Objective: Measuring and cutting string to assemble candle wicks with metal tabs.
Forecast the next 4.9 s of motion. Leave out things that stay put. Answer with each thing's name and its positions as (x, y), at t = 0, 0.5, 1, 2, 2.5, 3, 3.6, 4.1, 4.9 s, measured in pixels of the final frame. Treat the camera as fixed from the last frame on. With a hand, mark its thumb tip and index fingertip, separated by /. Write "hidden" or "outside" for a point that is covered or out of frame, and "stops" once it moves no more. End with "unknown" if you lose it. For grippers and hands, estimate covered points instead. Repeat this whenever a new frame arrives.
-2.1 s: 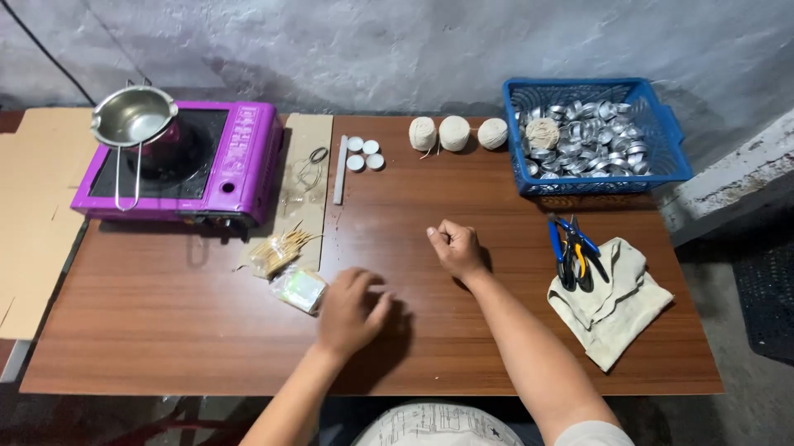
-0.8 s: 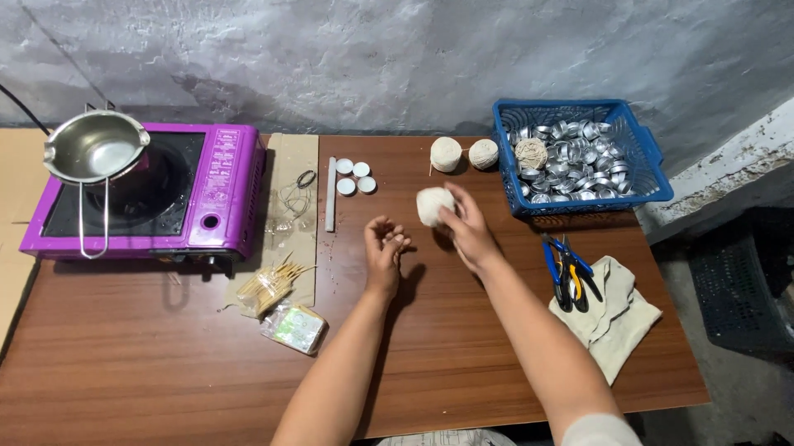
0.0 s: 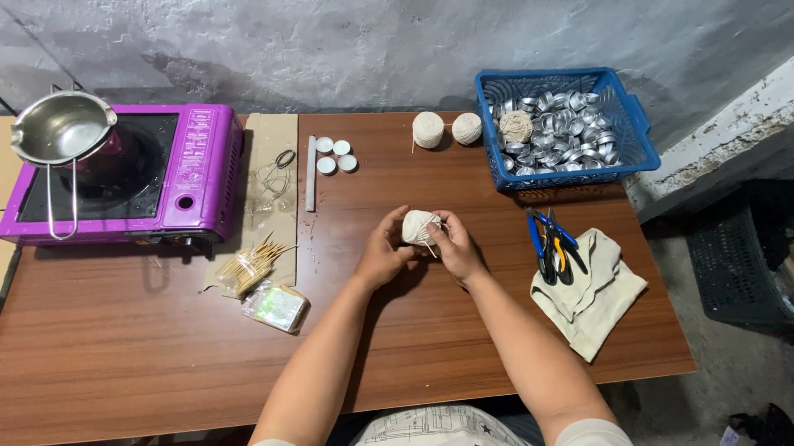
ball of cream cotton string: (421, 227) (419, 233) (415, 239) (378, 220) (388, 230) (397, 237) (360, 218) (394, 238) (396, 241)
length of cream string: hidden hidden hidden (456, 225) (452, 204) (463, 209) (469, 207) (471, 216) (472, 215)
left hand: (418, 250)/(406, 206) (427, 253)/(414, 211) (433, 256)/(416, 225) (370, 208)/(373, 207) (381, 215)/(388, 215) (385, 217)/(400, 222) (338, 206)/(358, 211) (382, 220)/(395, 224) (386, 227)/(401, 224)
right hand: (431, 224)/(429, 214) (440, 219)/(426, 220) (429, 232)/(425, 227) (507, 208)/(501, 205) (452, 223)/(472, 188) (427, 237)/(419, 235) (499, 210)/(493, 206) (418, 258)/(405, 223) (437, 234)/(424, 232)

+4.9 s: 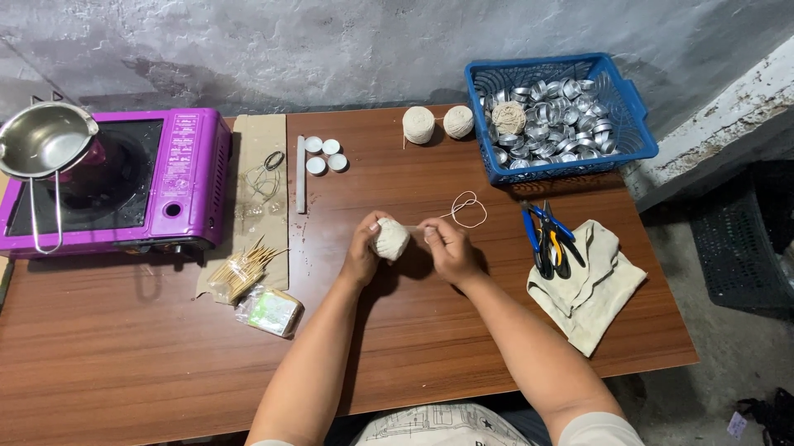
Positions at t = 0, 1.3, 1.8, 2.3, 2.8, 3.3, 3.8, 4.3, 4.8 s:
ball of cream cotton string: (390, 239) (396, 245) (385, 230) (360, 224) (388, 239) (384, 238) (362, 221) (369, 225) (354, 222)
left hand: (378, 225)/(394, 222) (385, 229)/(401, 227) (372, 216)/(389, 212) (338, 212)/(356, 212) (372, 222)/(392, 219) (370, 221)/(390, 219) (341, 209)/(353, 208) (351, 211)/(360, 210) (334, 210)/(350, 209)
right hand: (430, 230)/(417, 229) (422, 250)/(420, 200) (440, 234)/(433, 244) (495, 202)/(485, 207) (416, 254)/(406, 213) (417, 232)/(405, 230) (467, 217)/(452, 221) (536, 198)/(524, 195) (497, 192)/(491, 187)

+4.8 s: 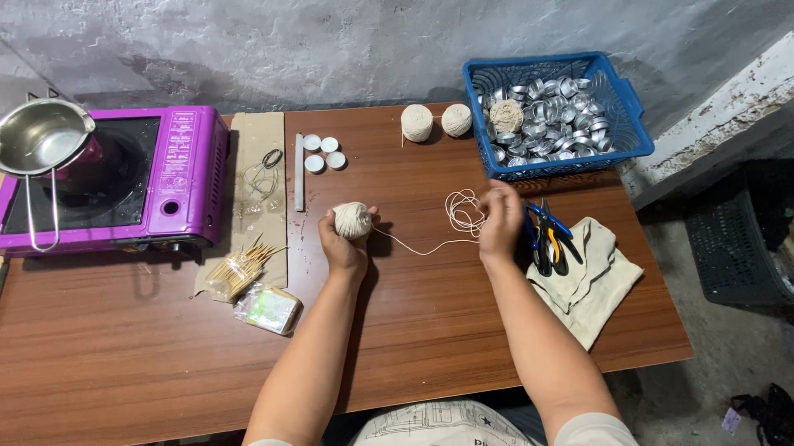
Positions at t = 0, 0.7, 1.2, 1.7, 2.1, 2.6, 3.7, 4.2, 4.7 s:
ball of cream cotton string: (352, 221) (387, 239) (365, 219) (351, 215) (360, 221) stops
yellow-and-black pliers: (557, 243) (557, 243) (557, 243) (557, 243) (557, 243) (557, 243) (558, 241) (567, 221) (566, 226)
left hand: (333, 208)/(348, 207) (372, 223)/(386, 218) (348, 210)/(352, 205) (340, 200)/(345, 203) (343, 205)/(355, 208) (350, 206)/(357, 208) stops
right hand: (495, 190)/(488, 185) (409, 245)/(396, 227) (430, 229)/(420, 229) (485, 201)/(480, 197) (456, 220)/(455, 195) (559, 251)/(571, 230) (564, 254)/(571, 245) (581, 230)/(581, 218) (545, 271)/(557, 253)

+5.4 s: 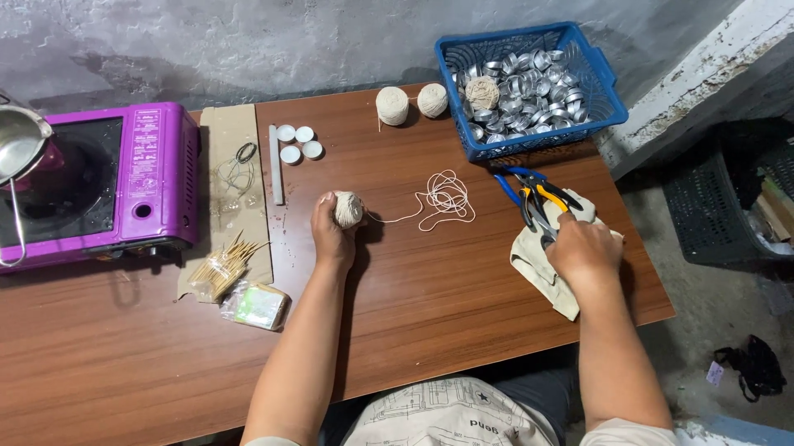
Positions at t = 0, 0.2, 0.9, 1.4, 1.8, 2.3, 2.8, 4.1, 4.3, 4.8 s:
ball of cream cotton string: (347, 208) (347, 208) (347, 217) (348, 218) (350, 220) (347, 218) (347, 217) (412, 166) (423, 124) (423, 118)
black-handled scissors: (543, 227) (552, 249) (450, 263) (405, 246) (402, 246) (404, 247) (536, 236) (541, 246) stops
length of cream string: (445, 198) (445, 198) (445, 198) (445, 198) (445, 198) (445, 198) (445, 198) (422, 213) (434, 202) (434, 198)
left hand: (330, 194)/(340, 195) (330, 195)/(340, 196) (334, 201)/(352, 198) (335, 202)/(354, 200) (337, 205)/(357, 197) (333, 203)/(348, 185) (333, 202)/(350, 194) (381, 212)/(351, 184) (381, 209)/(360, 189) (376, 205)/(365, 194)
right hand: (556, 244)/(563, 225) (569, 270)/(570, 246) (455, 291)/(441, 273) (419, 250)/(403, 260) (409, 253)/(401, 264) (406, 260)/(403, 264) (545, 263)/(552, 243) (410, 187)/(418, 152) (415, 138)/(433, 109) (417, 135)/(437, 110)

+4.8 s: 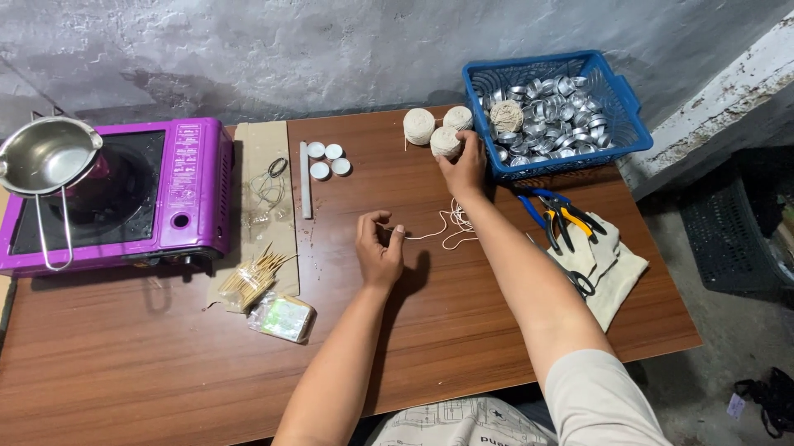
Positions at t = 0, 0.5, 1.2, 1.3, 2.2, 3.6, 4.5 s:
length of cream string: (455, 222) (470, 215) stops
left hand: (400, 227)/(390, 216) (345, 227)/(346, 221) (348, 224)/(355, 226) (350, 224)/(357, 225) (412, 235)/(416, 233) (426, 257)/(428, 266) (425, 262)/(427, 254)
right hand: (439, 159)/(460, 136) (411, 244)/(407, 227) (421, 251)/(423, 245) (423, 251)/(425, 247) (421, 246)/(421, 243) (426, 250)/(418, 244) (508, 238)/(507, 226)

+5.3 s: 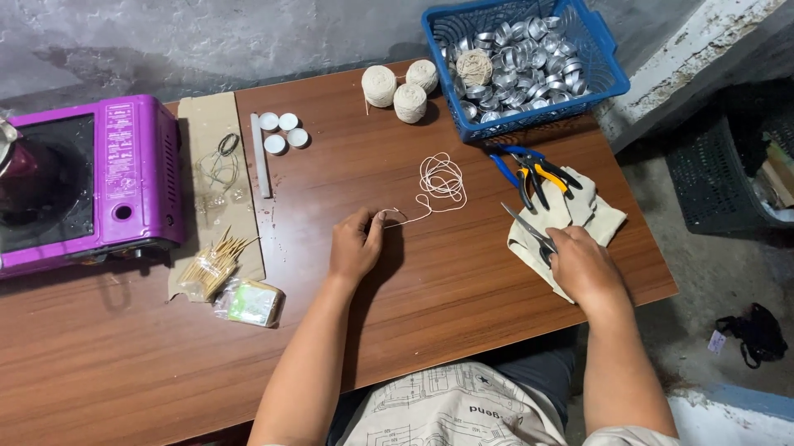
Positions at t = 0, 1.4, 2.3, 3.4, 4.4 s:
black-handled scissors: (536, 235) (401, 232) (401, 239) (410, 233) (408, 236)
left hand: (380, 214)/(384, 218) (373, 207)/(377, 214) (383, 214)/(389, 210) (375, 216)/(377, 226) (382, 212)/(375, 191)
right hand: (556, 256)/(547, 236) (404, 252)/(399, 244) (404, 262)/(399, 250) (413, 250)/(405, 244) (406, 256)/(402, 246)

